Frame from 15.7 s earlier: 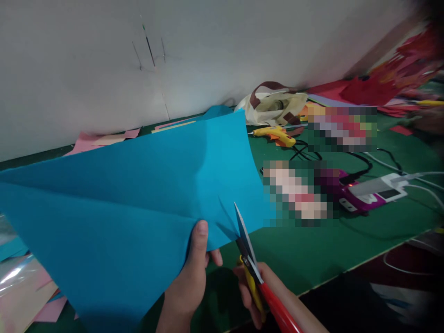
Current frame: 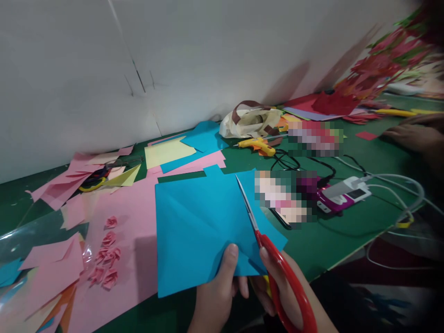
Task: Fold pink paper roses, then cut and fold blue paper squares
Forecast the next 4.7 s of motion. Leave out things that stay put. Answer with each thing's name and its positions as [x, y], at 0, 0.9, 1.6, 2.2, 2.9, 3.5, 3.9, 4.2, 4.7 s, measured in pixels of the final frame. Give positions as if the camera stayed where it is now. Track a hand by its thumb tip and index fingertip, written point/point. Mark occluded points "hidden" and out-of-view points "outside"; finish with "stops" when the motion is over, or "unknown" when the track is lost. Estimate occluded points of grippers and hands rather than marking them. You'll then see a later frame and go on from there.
red and yellow scissors: [260, 240] [256, 236] [251, 233] [250, 232] [247, 230] [229, 154] [236, 154] stops
blue paper sheet: [207, 231] [204, 232] [201, 232] [198, 236] [110, 253] [96, 260] stops
blue paper offcut strips: hidden hidden hidden hidden [233, 213] [233, 213] [220, 200] [207, 189] [201, 181]
left hand: [239, 241]/[237, 292] [234, 241]/[234, 289] [229, 237]/[226, 280] [227, 239]/[227, 286] [166, 234]/[174, 269] [156, 232]/[163, 267] [160, 231]/[169, 267] [157, 231]/[166, 266] [154, 232]/[162, 250]
right hand: [257, 245]/[263, 291] [250, 237]/[255, 285] [245, 231]/[254, 278] [244, 229]/[253, 276] [245, 242]/[240, 235] [230, 161]/[235, 149] [211, 208]/[220, 183] [210, 198]/[211, 166] unknown

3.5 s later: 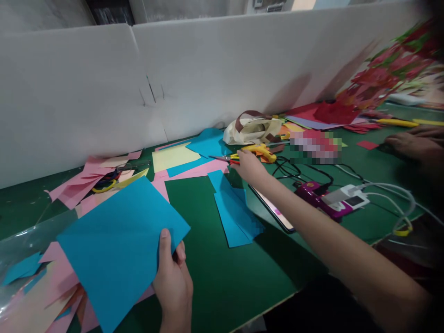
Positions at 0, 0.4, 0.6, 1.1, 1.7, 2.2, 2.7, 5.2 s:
blue paper offcut strips: [234, 215] [223, 201] [212, 192] [206, 184] [199, 176] [196, 178] [217, 163] [149, 211]
left hand: [168, 226]/[175, 256] [172, 226]/[179, 257] [169, 226]/[176, 257] [166, 227]/[172, 243] [166, 227]/[172, 242] [163, 226]/[172, 252] [162, 226]/[170, 250] unknown
right hand: [233, 167]/[237, 155] [215, 210]/[223, 187] [214, 201]/[215, 171] unknown

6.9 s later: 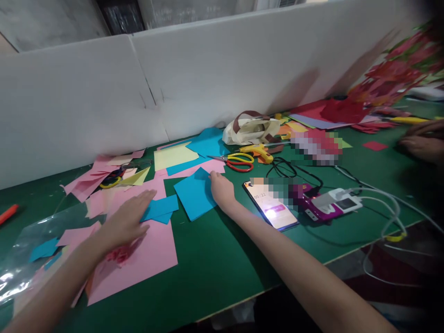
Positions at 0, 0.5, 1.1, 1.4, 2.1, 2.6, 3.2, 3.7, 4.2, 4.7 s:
blue paper sheet: [196, 194] [195, 194] [195, 184] [192, 180] [169, 185] [165, 192] [163, 197] [202, 229] [213, 231] [211, 226]
blue paper offcut strips: [160, 208] [160, 209] [163, 217] stops
left hand: [148, 223]/[155, 194] [147, 210]/[161, 196] [174, 197]/[168, 175] [186, 183]/[185, 182] [161, 187]/[160, 183] [156, 194]/[155, 190] [142, 196]/[141, 183] [181, 256]/[201, 235] [200, 254]/[207, 237] [217, 255]/[219, 230]
right hand: [212, 176]/[211, 178] [211, 177]/[210, 179] [215, 170]/[212, 175] [214, 169]/[211, 169] [184, 203]/[179, 200] [182, 205]/[182, 207] [179, 211]/[182, 210] [228, 247]/[225, 249] [237, 240]/[234, 240] [227, 216]/[238, 227]

